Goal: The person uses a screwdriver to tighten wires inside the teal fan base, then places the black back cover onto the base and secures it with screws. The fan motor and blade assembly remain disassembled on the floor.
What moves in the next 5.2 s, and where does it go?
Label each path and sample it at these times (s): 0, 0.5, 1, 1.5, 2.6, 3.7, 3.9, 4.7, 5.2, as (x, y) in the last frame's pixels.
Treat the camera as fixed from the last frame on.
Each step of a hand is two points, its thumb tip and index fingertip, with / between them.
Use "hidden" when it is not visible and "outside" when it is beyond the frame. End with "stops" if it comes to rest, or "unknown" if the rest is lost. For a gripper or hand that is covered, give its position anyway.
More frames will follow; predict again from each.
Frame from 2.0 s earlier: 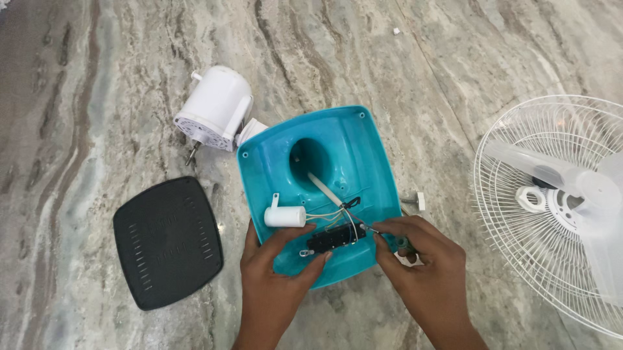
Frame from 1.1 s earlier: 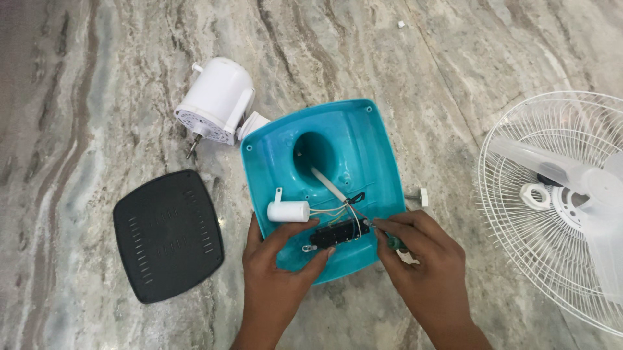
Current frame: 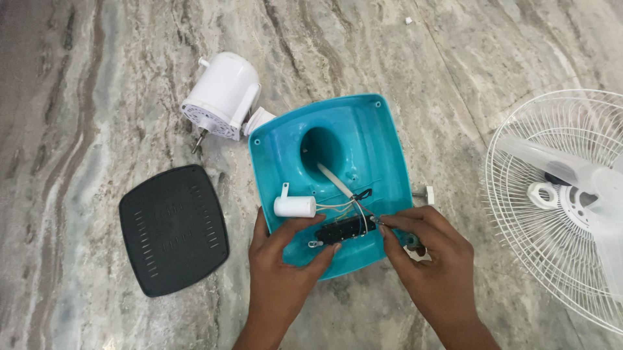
teal fan base: (332, 185) (332, 186) (333, 187) (331, 186) (318, 176) (319, 180) (320, 179) (321, 182) (329, 188)
green-handled screwdriver: (409, 239) (404, 239) (403, 242) (403, 242) (447, 248) (412, 248) (413, 245) (410, 242) (407, 244)
left hand: (335, 249)/(319, 217) (334, 248)/(319, 217) (335, 251)/(321, 218) (333, 250)/(318, 218) (323, 240)/(304, 210) (324, 243)/(307, 211) (326, 244)/(307, 210) (326, 241)/(308, 209) (326, 245)/(313, 208)
right hand: (382, 234)/(381, 218) (383, 233)/(383, 218) (382, 234)/(382, 220) (384, 235)/(382, 220) (443, 253)/(440, 230) (425, 266)/(427, 246) (429, 265)/(432, 245) (423, 261)/(426, 239) (409, 253)/(428, 248)

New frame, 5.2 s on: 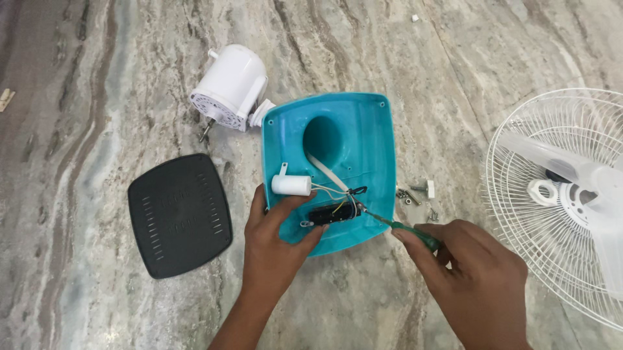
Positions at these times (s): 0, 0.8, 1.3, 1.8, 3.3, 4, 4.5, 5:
green-handled screwdriver: (402, 228) (397, 233) (387, 231) (394, 233) (395, 234) (388, 232) (395, 229) (395, 234)
left hand: (324, 229)/(311, 192) (323, 227)/(309, 191) (324, 226)/(311, 190) (321, 227)/(307, 199) (312, 229)/(304, 210) (306, 228)/(307, 215) (306, 228)/(300, 215) (306, 226)/(295, 219)
right hand: (403, 237)/(422, 232) (388, 242)/(396, 221) (388, 237)/(393, 234) (390, 243)/(394, 228) (391, 241)/(394, 227) (384, 234)/(389, 233) (390, 236)/(393, 226) (389, 241)/(397, 231)

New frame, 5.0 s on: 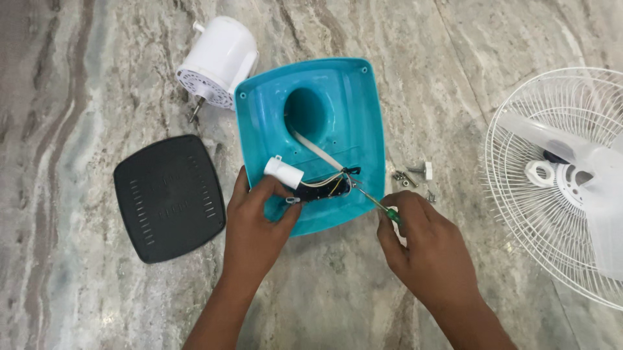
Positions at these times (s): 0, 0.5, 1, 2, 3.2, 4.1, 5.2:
teal fan base: (311, 146) (314, 149) (315, 149) (307, 145) (319, 152) (306, 147) (294, 131)
green-handled screwdriver: (387, 211) (379, 211) (376, 210) (389, 210) (370, 216) (375, 210) (390, 209)
left hand: (297, 205)/(285, 197) (297, 204)/(287, 190) (299, 203)/(290, 189) (298, 201)/(289, 186) (300, 204)/(295, 186) (297, 202)/(286, 185) (288, 193)/(266, 170)
right hand: (381, 218)/(389, 208) (377, 220)/(377, 207) (374, 215)/(376, 209) (383, 211)/(381, 200) (359, 219)/(371, 206) (369, 219)/(378, 201) (382, 217)/(387, 196)

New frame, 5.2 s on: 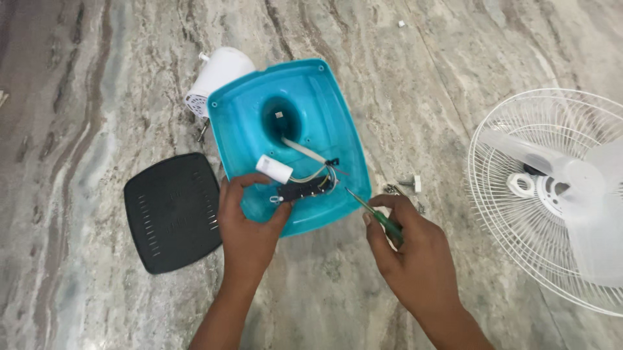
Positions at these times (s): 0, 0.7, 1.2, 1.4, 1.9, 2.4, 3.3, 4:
teal fan base: (290, 148) (284, 187) (310, 167) (327, 159) (309, 155) (309, 155) (319, 161) (322, 162)
green-handled screwdriver: (378, 216) (426, 239) (407, 194) (405, 183) (394, 183) (392, 192) (385, 202) (390, 208)
left hand: (285, 204)/(265, 182) (307, 245)/(198, 211) (347, 230)/(320, 197) (344, 216)/(328, 196) (319, 206)/(305, 190) (318, 207)/(303, 192) (322, 209)/(305, 191) (323, 211)/(305, 191)
right hand: (370, 223)/(375, 204) (421, 255)/(419, 232) (407, 206)/(401, 185) (402, 192)/(397, 174) (411, 196)/(401, 178) (407, 209)/(391, 186) (385, 218)/(390, 194) (387, 217)/(394, 199)

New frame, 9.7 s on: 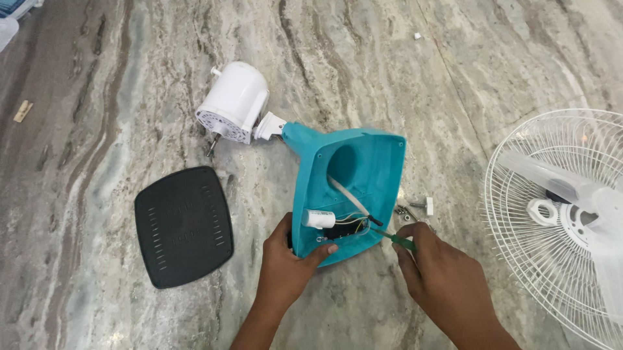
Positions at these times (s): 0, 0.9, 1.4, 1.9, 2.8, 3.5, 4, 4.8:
teal fan base: (346, 194) (338, 197) (339, 195) (344, 196) (325, 185) (340, 191) (326, 177) (323, 164)
green-handled screwdriver: (397, 239) (393, 245) (388, 248) (396, 246) (399, 241) (401, 245) (401, 234) (428, 226)
left hand: (336, 247)/(316, 222) (329, 249)/(314, 223) (327, 249)/(314, 223) (325, 244)/(314, 223) (321, 237)/(311, 223) (328, 242)/(320, 225) (334, 237)/(309, 204) (306, 228)/(295, 206)
right hand: (396, 253)/(407, 239) (396, 259)/(399, 247) (395, 250)/(381, 268) (389, 254)/(396, 241) (397, 253)/(399, 233) (400, 247)/(394, 242) (410, 240)/(392, 243) (431, 234)/(419, 239)

